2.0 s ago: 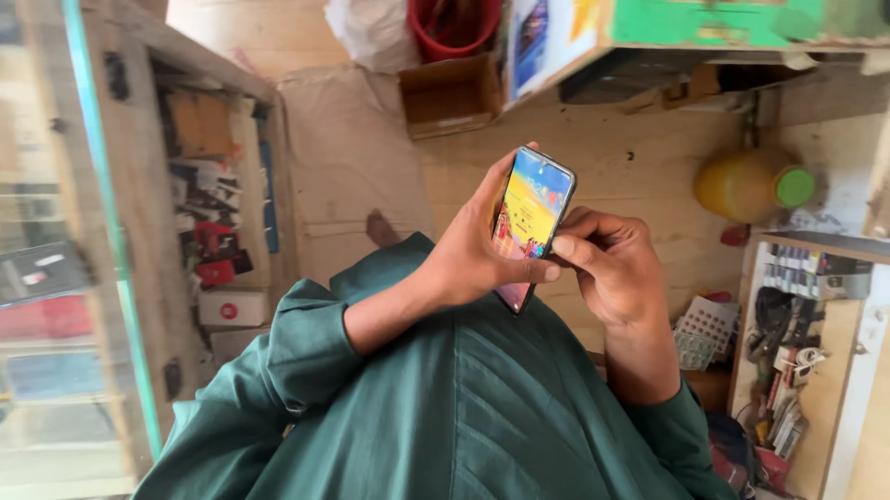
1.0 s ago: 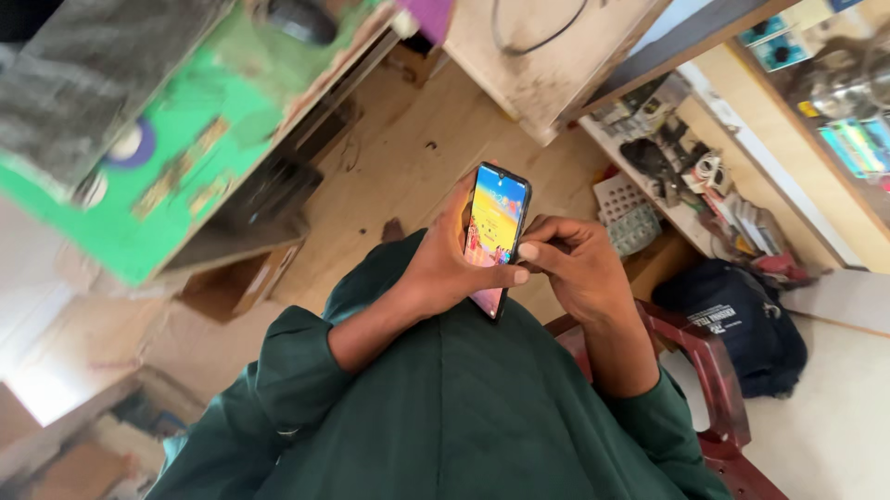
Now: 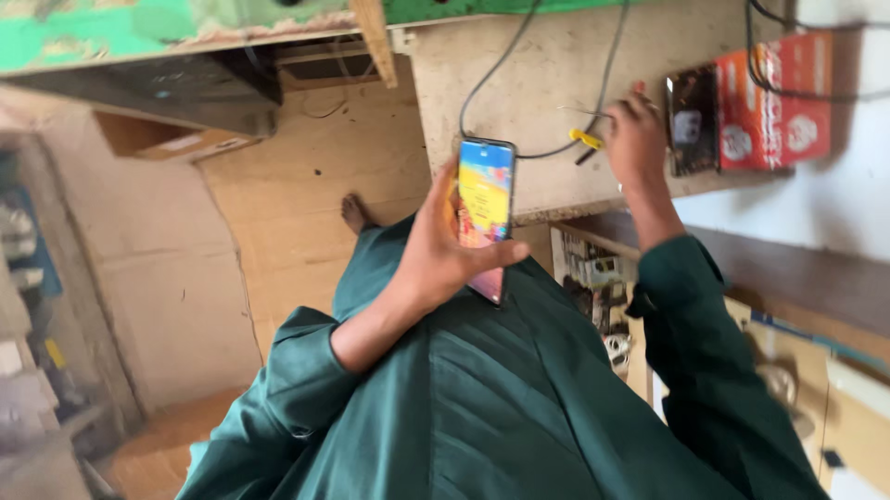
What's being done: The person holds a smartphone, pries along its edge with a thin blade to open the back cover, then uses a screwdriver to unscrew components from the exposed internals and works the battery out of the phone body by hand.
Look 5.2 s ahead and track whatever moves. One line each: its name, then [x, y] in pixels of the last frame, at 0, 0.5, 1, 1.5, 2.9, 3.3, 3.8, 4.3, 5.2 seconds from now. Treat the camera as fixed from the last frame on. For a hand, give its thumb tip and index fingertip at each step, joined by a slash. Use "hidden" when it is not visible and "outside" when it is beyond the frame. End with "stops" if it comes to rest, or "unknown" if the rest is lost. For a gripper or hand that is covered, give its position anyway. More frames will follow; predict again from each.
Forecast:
smartphone with exposed battery: [485, 217] [512, 217] [507, 219] [504, 225] [505, 240] [509, 244] [506, 243] [519, 250] [520, 256]
thin metal tweezers: [594, 112] [641, 207] [617, 218] [614, 217] [616, 233] [619, 235] [617, 234] [633, 236] [633, 237]
left hand: [525, 251]/[474, 148] [553, 252]/[503, 141] [543, 256]/[498, 140] [538, 265]/[491, 146] [541, 280]/[495, 157] [541, 287]/[500, 165] [537, 283]/[498, 165] [542, 303]/[520, 175] [547, 306]/[520, 180]
right hand: [604, 105]/[601, 91] [628, 209]/[623, 199] [592, 215]/[597, 203] [586, 213]/[596, 201] [585, 227]/[598, 215] [589, 232]/[601, 218] [585, 229]/[596, 219] [607, 230]/[617, 214] [608, 232]/[618, 217]

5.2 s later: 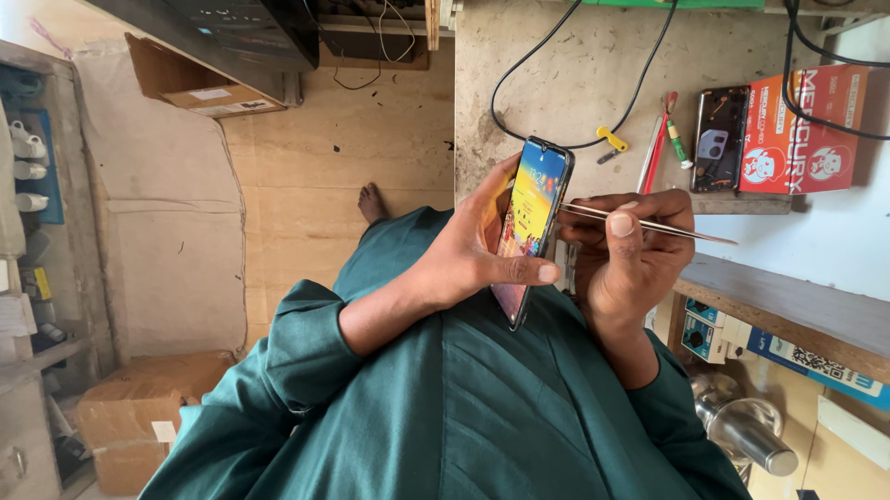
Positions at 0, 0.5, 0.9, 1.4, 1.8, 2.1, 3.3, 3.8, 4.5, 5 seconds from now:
smartphone with exposed battery: [531, 228] [528, 227] [537, 215] [532, 198] [524, 181] [524, 184] [522, 214] [527, 216] [527, 222] [530, 224]
thin metal tweezers: [648, 224] [655, 221] [678, 228] [663, 243] [584, 284] [623, 275] [629, 217] [634, 220] stops
left hand: [551, 278]/[543, 156] [549, 267]/[529, 154] [521, 262]/[518, 148] [494, 180]/[506, 141] [496, 194]/[495, 127] [497, 196]/[495, 131] [542, 257]/[531, 140] [546, 264]/[532, 140] [548, 267]/[535, 147] [553, 266]/[544, 154]
right hand: [624, 214]/[635, 204] [643, 210]/[643, 204] [694, 211]/[651, 200] [659, 225]/[639, 209] [560, 270]/[552, 266] [598, 271]/[594, 265] [596, 214]/[612, 201] [603, 212]/[619, 203] [604, 212]/[623, 204] [608, 214]/[628, 204]

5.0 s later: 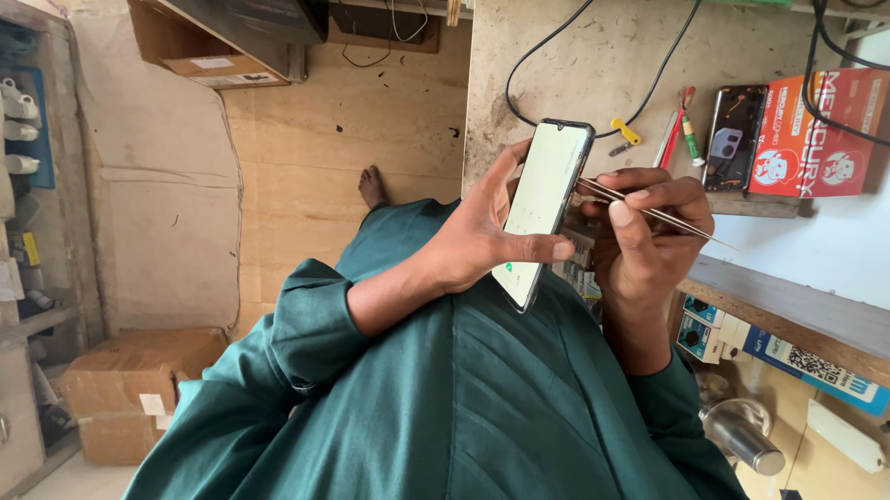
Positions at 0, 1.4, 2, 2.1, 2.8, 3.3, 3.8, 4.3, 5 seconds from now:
thin metal tweezers: [654, 212] [665, 208] [667, 207] [669, 208] [666, 202] [673, 204] [659, 236] [653, 241] [661, 249]
right hand: [621, 204]/[642, 196] [634, 195]/[653, 190] [634, 195]/[656, 188] [634, 199]/[656, 191] [638, 194]/[656, 191] [643, 199]/[664, 187] [620, 227]/[642, 215] [610, 228]/[633, 222] [610, 230]/[630, 234]

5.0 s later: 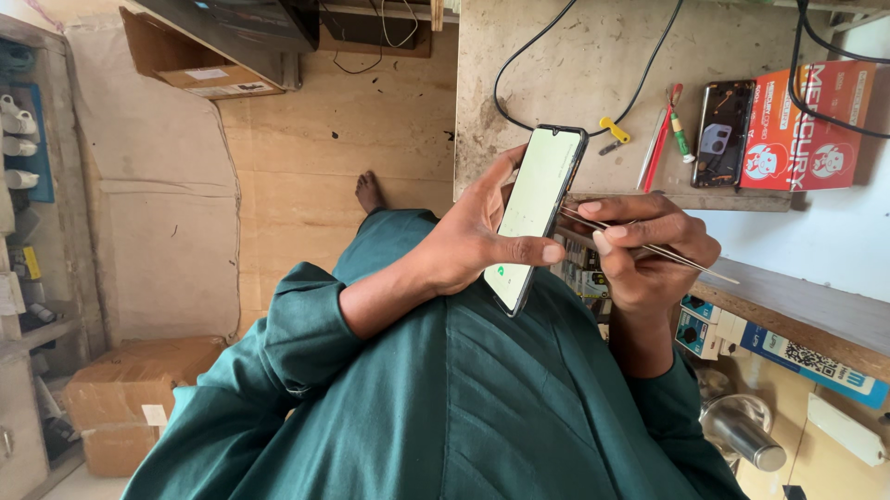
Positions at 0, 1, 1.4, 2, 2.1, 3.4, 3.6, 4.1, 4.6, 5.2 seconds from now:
smartphone with exposed battery: [534, 217] [539, 214] [534, 208] [517, 181] [505, 165] [467, 212] [470, 216] [489, 216] [467, 207] [383, 175]
thin metal tweezers: [649, 246] [653, 239] [660, 233] [633, 239] [619, 226] [547, 157] [554, 162] [554, 162] [554, 162] hidden
green and yellow screwdriver: [679, 135] [679, 135] [679, 135] [679, 135] [679, 135] [679, 135] [679, 135] [675, 124] [633, 170] [375, 171]
left hand: [554, 257]/[553, 149] [558, 253]/[557, 147] [558, 243]/[547, 140] [545, 203]/[508, 117] [524, 180]/[487, 107] [442, 190]/[515, 162] [417, 159]/[521, 163] [436, 146]/[543, 162] [407, 145]/[517, 144] [332, 132]/[414, 114]
right hand: [599, 228]/[618, 232] [608, 230]/[623, 224] [620, 222]/[643, 214] [661, 223]/[611, 237] [607, 208]/[580, 218] [531, 152]/[533, 141] [554, 144]/[561, 137] [670, 128]/[687, 119] [622, 157]/[624, 153] [393, 169]/[398, 160]

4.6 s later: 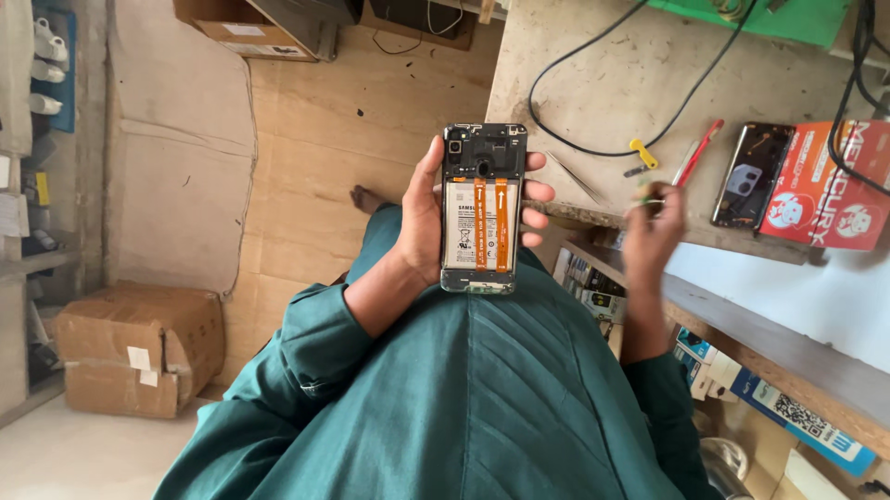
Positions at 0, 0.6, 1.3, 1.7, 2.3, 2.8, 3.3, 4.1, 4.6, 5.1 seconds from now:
smartphone with exposed battery: [481, 208] [403, 161] [343, 101] [208, 66] [20, 99] outside outside outside outside outside
green and yellow screwdriver: [654, 199] [394, 156] [315, 72] [86, 39] outside outside outside outside outside outside
left hand: [431, 135]/[542, 153] [359, 110]/[444, 105] [304, 107]/[362, 59] [178, 78]/[234, 24] outside outside outside outside outside outside
right hand: [645, 183]/[647, 179] [413, 157]/[420, 149] [359, 118]/[366, 111] [220, 84]/[218, 63] outside outside outside outside outside outside

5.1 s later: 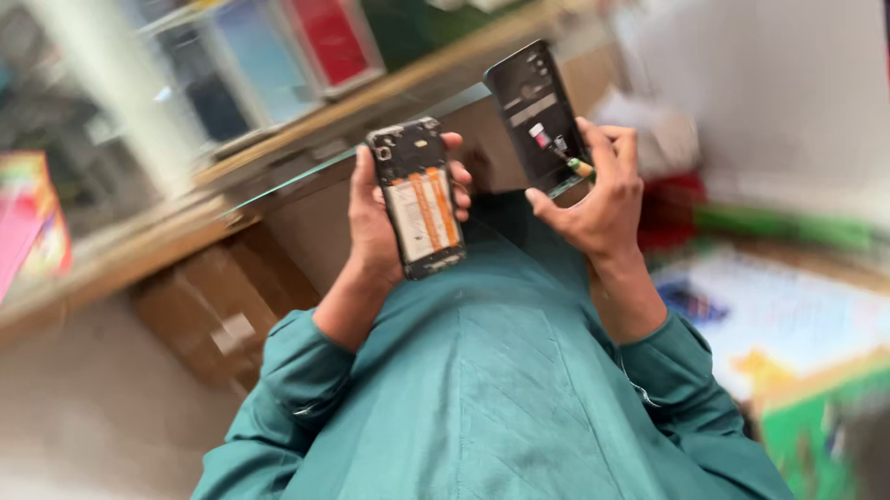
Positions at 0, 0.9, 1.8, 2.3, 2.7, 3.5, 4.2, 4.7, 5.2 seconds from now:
smartphone with exposed battery: [417, 199] [654, 389] [757, 467] [772, 474] [775, 485] [741, 465] [738, 458] [733, 448] [736, 446]
green and yellow screwdriver: [578, 167] [758, 468] outside outside outside outside [783, 496] [762, 475] [773, 482]
black phone back cover: [540, 119] [752, 431] [815, 468] stops
left hand: [355, 144]/[454, 137] [672, 334]/[711, 375] [783, 405]/[816, 461] [797, 419]/[825, 462] [803, 444]/[818, 469] [786, 441]/[771, 448] [791, 435]/[765, 444] [782, 422]/[759, 434] [789, 423]/[761, 435]
right hand: [532, 189]/[580, 120] [718, 456]/[773, 441] outside outside outside outside [776, 491]/[809, 495] [767, 477]/[768, 464] [776, 482]/[776, 476]

